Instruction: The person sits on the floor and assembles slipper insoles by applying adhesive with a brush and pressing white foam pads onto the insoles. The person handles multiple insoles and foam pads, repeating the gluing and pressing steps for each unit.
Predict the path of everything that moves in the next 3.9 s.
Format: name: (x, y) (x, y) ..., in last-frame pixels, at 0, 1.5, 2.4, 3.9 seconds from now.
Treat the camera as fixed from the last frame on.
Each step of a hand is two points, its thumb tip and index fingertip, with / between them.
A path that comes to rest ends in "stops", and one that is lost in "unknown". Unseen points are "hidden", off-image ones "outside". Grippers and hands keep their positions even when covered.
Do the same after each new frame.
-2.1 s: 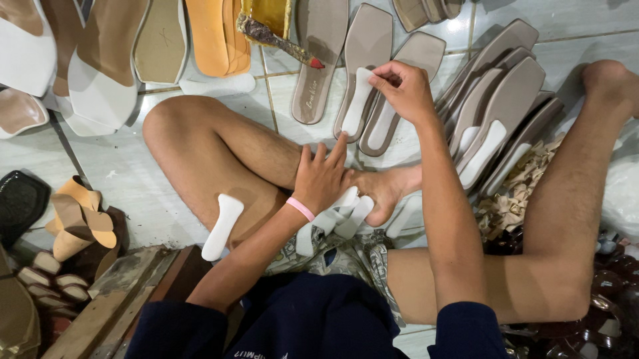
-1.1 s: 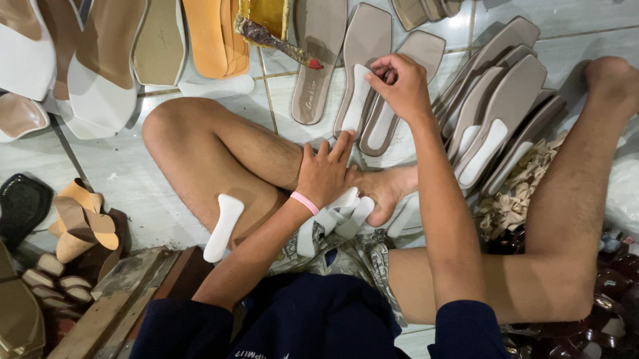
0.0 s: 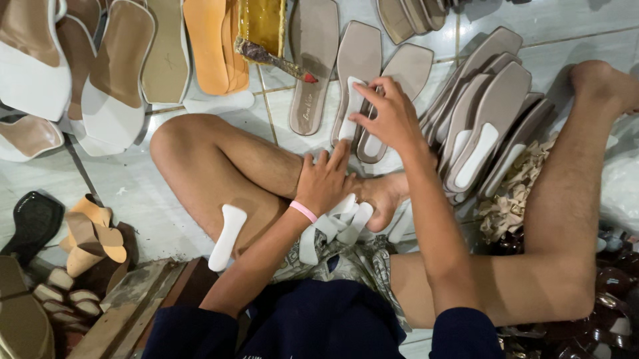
left hand: (351, 176)/(345, 141) (349, 142)/(362, 104) (332, 149)/(350, 124) (333, 150)/(348, 128)
right hand: (352, 120)/(355, 87) (389, 146)/(393, 128) (357, 154)/(358, 136) (363, 150)/(358, 140)

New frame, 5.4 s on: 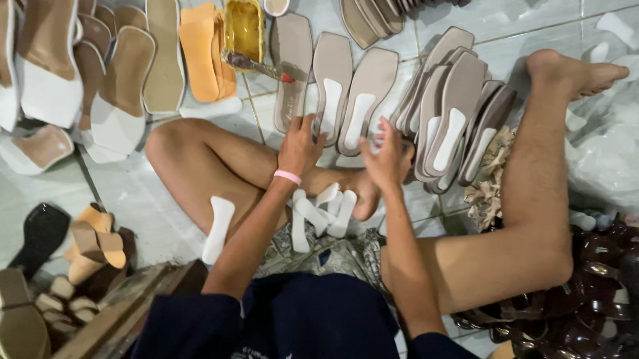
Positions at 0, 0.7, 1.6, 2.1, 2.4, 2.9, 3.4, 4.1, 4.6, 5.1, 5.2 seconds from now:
taupe insole: (332, 87) (333, 87) (349, 81) stops
white foam pad: (330, 109) (331, 110) (348, 105) (346, 106) stops
left hand: (324, 134)/(315, 113) (336, 127)/(334, 110) (330, 126)/(333, 108) (333, 129)/(336, 110) (331, 128)/(335, 108) (330, 128)/(331, 109) stops
right hand: (361, 139)/(383, 114) (359, 129)/(367, 112) (355, 133)/(353, 123) (351, 134)/(350, 123) stops

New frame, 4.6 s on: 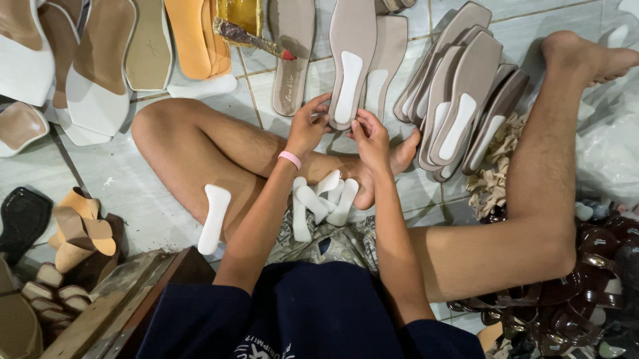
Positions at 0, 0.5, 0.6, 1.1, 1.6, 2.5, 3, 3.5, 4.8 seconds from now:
taupe insole: (351, 58) (349, 59) (350, 59) (350, 60) (353, 61) (399, 74) (405, 70) (402, 69) (361, 21)
white foam pad: (347, 87) (346, 88) (346, 88) (347, 87) (347, 89) (381, 95) (385, 93) (381, 94) (336, 50)
left hand: (331, 116)/(335, 89) (334, 115)/(337, 89) (334, 115)/(337, 88) (332, 113)/(337, 88) (331, 113)/(338, 88) (303, 96)/(305, 86) (285, 94)/(281, 82) (323, 104)/(321, 90) (300, 82)/(298, 66)
right hand: (350, 115)/(351, 101) (352, 114)/(351, 101) (352, 114)/(352, 100) (349, 114)/(349, 102) (347, 115)/(349, 103) (371, 109)/(375, 98) (375, 108)/(382, 96) (372, 107)/(376, 96) (339, 72)/(355, 41)

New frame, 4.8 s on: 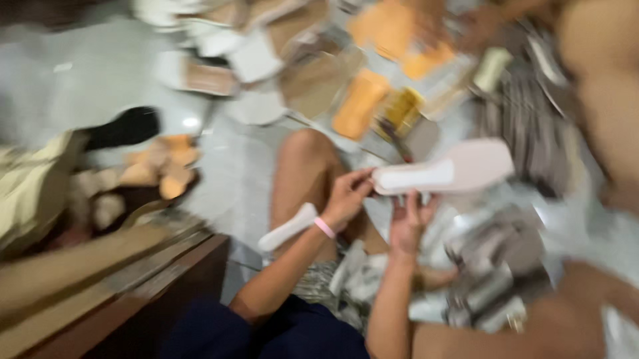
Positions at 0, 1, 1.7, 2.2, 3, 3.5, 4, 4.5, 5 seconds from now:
taupe insole: (446, 173) (299, 125) (288, 131) (293, 135) (295, 136) (283, 143) (270, 153) (260, 135) (250, 135)
white foam pad: (416, 177) (273, 122) (262, 134) (268, 136) (272, 137) (259, 148) (243, 150) (231, 129) (222, 131)
left hand: (376, 180)/(381, 170) (242, 124)/(236, 111) (225, 143)/(212, 129) (229, 145)/(216, 132) (233, 147)/(224, 136) (265, 171)/(264, 154) (237, 163)/(239, 154) (224, 149)/(211, 138) (205, 136)/(200, 131)
right hand: (411, 193)/(431, 181) (253, 140)/(273, 108) (285, 147)/(288, 137) (293, 149)/(294, 130) (295, 149)/(299, 126) (277, 149)/(277, 139) (286, 152)/(277, 146) (271, 148)/(296, 119) (281, 148)/(299, 123)

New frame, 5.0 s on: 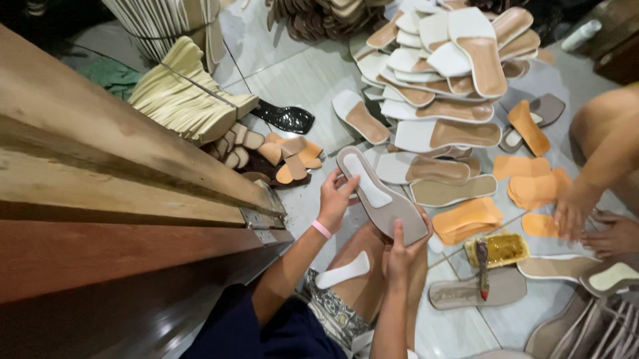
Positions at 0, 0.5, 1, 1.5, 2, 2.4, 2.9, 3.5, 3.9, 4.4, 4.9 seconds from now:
taupe insole: (382, 197) (382, 200) (369, 190) (371, 191) (374, 194) (452, 286) outside outside outside stops
white foam pad: (366, 181) (368, 182) (353, 175) (356, 176) (356, 179) (425, 285) outside outside outside stops
white foam pad: (343, 271) (343, 271) (343, 271) (343, 271) (343, 271) (343, 271) (369, 275) (400, 280) (420, 283) (450, 347) outside
left hand: (356, 177)/(351, 169) (355, 173)/(353, 170) (340, 165)/(328, 157) (346, 171)/(340, 163) (348, 171)/(340, 164) (416, 292)/(420, 275) (357, 231)/(357, 218) (327, 243)/(328, 232) (415, 284)/(414, 271) (451, 356)/(453, 347) outside
right hand: (400, 224)/(425, 216) (400, 226)/(425, 216) (375, 216)/(408, 202) (370, 208)/(404, 198) (388, 208)/(413, 200) (445, 291)/(462, 291) outside outside outside outside outside

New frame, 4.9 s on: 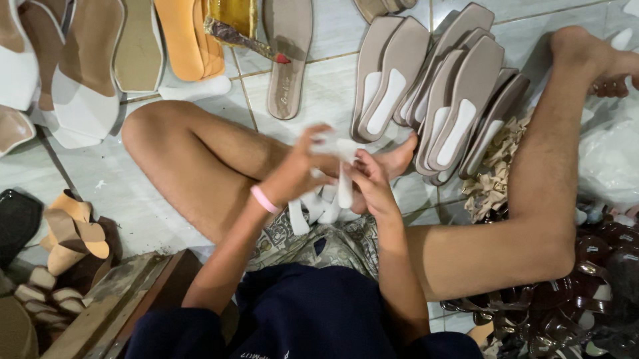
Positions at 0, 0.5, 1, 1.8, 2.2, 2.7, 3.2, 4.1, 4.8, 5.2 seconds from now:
taupe insole with logo: (288, 53) (290, 43) (319, 56) stops
white foam pad: (344, 175) (400, 158) (421, 125) (380, 208) (373, 168) (339, 91) (318, 85) stops
left hand: (327, 182)/(335, 173) (309, 105)/(269, 60) (314, 122)/(286, 92) (351, 226)/(360, 213) (329, 192)/(323, 168) (302, 157)/(302, 131) (309, 156)/(301, 127) (313, 152)/(303, 120) stops
right hand: (349, 167)/(348, 152) (419, 147)/(421, 139) (446, 123)/(450, 118) (396, 186)/(389, 190) (387, 145)/(384, 142) (355, 66)/(358, 64) (326, 60)/(330, 55) (321, 61)/(326, 56) stops

